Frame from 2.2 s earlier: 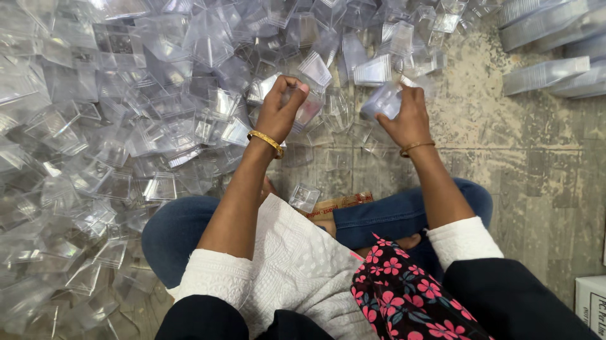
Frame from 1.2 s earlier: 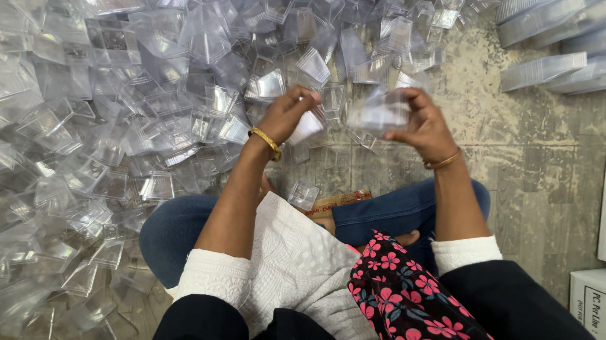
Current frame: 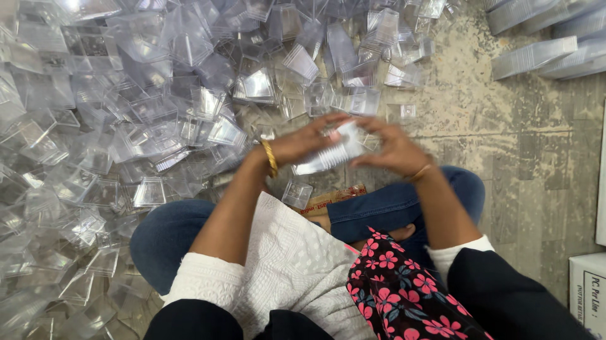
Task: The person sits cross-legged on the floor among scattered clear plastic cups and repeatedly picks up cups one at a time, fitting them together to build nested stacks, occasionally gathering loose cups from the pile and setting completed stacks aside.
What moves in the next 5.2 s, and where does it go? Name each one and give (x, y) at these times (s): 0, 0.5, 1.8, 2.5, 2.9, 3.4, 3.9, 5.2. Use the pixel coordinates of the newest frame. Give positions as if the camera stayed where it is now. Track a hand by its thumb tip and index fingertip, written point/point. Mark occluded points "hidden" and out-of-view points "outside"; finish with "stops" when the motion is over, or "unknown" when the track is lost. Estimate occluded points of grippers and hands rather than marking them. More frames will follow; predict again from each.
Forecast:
stack of clear plastic cups: (329, 151) (306, 117) (295, 123) (310, 123) (300, 96) (300, 93) (294, 104) hidden
left hand: (334, 132)/(342, 116) (289, 81)/(314, 83) (289, 82)/(299, 85) (299, 88)/(319, 67) (272, 67)/(276, 37) (268, 70)/(269, 44) (260, 73)/(300, 63) (273, 103)/(279, 102)
right hand: (354, 168)/(352, 124) (375, 68)/(374, 59) (391, 123)/(399, 90) (351, 120)/(352, 64) (307, 150)/(312, 118) (301, 147)/(328, 113) (327, 135)/(341, 100) (433, 48)/(442, 41)

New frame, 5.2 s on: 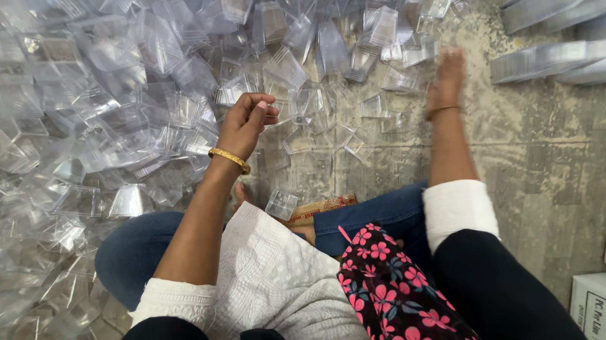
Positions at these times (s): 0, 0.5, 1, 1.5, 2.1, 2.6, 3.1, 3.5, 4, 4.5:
stack of clear plastic cups: hidden (366, 119) (291, 132) (286, 127) (301, 142) (290, 144) (292, 141) (301, 161) (312, 155) (303, 161)
left hand: (263, 104)/(270, 102) (313, 134)/(308, 103) (305, 123)/(296, 106) (285, 99)/(291, 101) (303, 112)/(305, 104) (295, 109)/(285, 106) (296, 114)/(297, 104) (312, 127)/(318, 125) (316, 127)/(317, 111) (316, 135)/(314, 121)
right hand: (441, 45)/(453, 35) (381, 116)/(380, 94) (361, 113)/(362, 105) (360, 77)/(358, 51) (335, 104)/(330, 108) (369, 78)/(368, 76) (358, 116)/(359, 106) (339, 125)/(336, 117) (345, 123)/(337, 116) (357, 131)/(354, 124)

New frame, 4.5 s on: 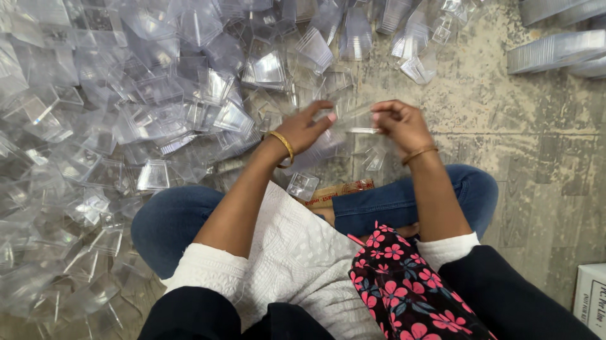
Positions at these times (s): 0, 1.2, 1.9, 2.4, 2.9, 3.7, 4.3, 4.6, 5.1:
stack of clear plastic cups: (320, 144) (304, 124) (309, 122) (299, 95) (295, 83) (335, 120) (549, 67) stops
left hand: (336, 117)/(332, 106) (309, 88)/(308, 84) (300, 74)/(320, 73) (264, 50)/(292, 30) (268, 62)/(259, 18) (290, 74)/(312, 66) (239, 138)/(199, 104) (248, 97)/(195, 68) (220, 140)/(216, 131)
right hand: (373, 117)/(370, 111) (377, 45)/(376, 45) (367, 72)/(365, 63) (309, 151)/(307, 114) (299, 139)/(328, 100) (336, 165)/(361, 98) outside/(587, 50) (450, 92)/(464, 77) (375, 132)/(381, 109)

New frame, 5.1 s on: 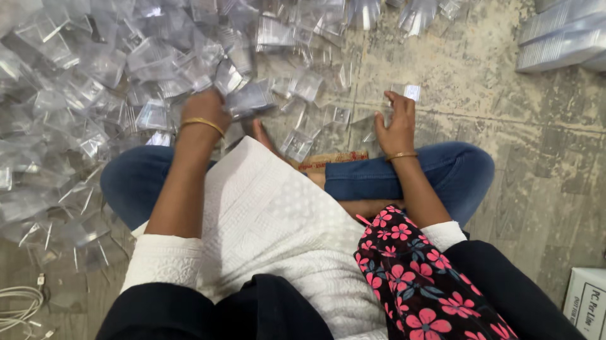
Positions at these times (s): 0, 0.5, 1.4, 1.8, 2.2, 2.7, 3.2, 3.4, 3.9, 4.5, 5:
stack of clear plastic cups: hidden hidden (301, 101) (304, 103) (306, 97) (300, 99) (296, 96) (291, 90) (258, 63) (289, 108) (306, 108)
left hand: (224, 105)/(222, 97) (296, 90)/(306, 55) (280, 79)/(281, 78) (291, 94)/(292, 69) (281, 86)/(291, 59) (282, 86)/(299, 73) (289, 93)/(290, 61) (296, 91)/(280, 53) (245, 66)/(223, 35) (258, 69)/(307, 83) (311, 119)/(311, 88)
right hand: (378, 113)/(386, 90) (373, 116)/(378, 93) (309, 128)/(320, 88) (303, 135)/(324, 76) (331, 105)/(331, 70) (328, 103)/(328, 70) (320, 105)/(318, 70) (323, 95)/(340, 62) (320, 153)/(325, 113) (313, 127)/(312, 84) (340, 101)/(335, 88)

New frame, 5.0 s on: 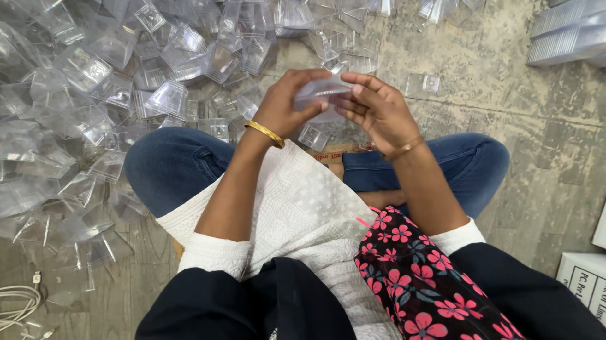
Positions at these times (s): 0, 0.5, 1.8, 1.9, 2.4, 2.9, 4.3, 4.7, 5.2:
stack of clear plastic cups: (322, 96) (321, 94) (321, 99) (323, 99) (306, 99) (313, 105) (293, 93) (312, 120) (329, 124)
short stack of clear cups: hidden hidden (400, 76) (400, 76) (410, 69) (421, 56) (421, 56) (421, 56) (368, 99)
left hand: (329, 108)/(329, 75) (329, 90)/(324, 69) (334, 98)/(331, 68) (336, 100)/(331, 69) (294, 59)/(306, 57) (319, 78)/(314, 64) (293, 65)/(295, 57) (324, 92)/(328, 103) (338, 109)/(334, 87)
right hand: (357, 89)/(350, 76) (345, 114)/(347, 82) (343, 113)/(342, 85) (347, 115)/(347, 88) (408, 82)/(407, 66) (389, 80)/(392, 68) (343, 113)/(343, 109) (363, 109)/(363, 89) (366, 127)/(373, 77)

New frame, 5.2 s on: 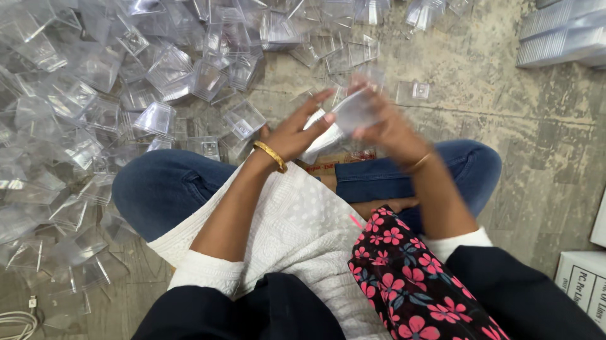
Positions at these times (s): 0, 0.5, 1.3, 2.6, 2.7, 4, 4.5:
stack of clear plastic cups: (320, 134) (304, 131) (308, 146) (287, 113) (290, 113) (276, 101) (430, 110)
left hand: (328, 120)/(324, 97) (313, 113)/(302, 96) (312, 112)/(308, 89) (272, 74)/(285, 60) (270, 74)/(287, 63) (229, 70)/(256, 50) (283, 88)/(290, 71)
right hand: (357, 137)/(362, 87) (373, 96)/(370, 87) (324, 102)/(319, 102) (322, 77)/(326, 74) (311, 103)/(316, 91) (296, 147)/(309, 99) (432, 141)/(425, 96)

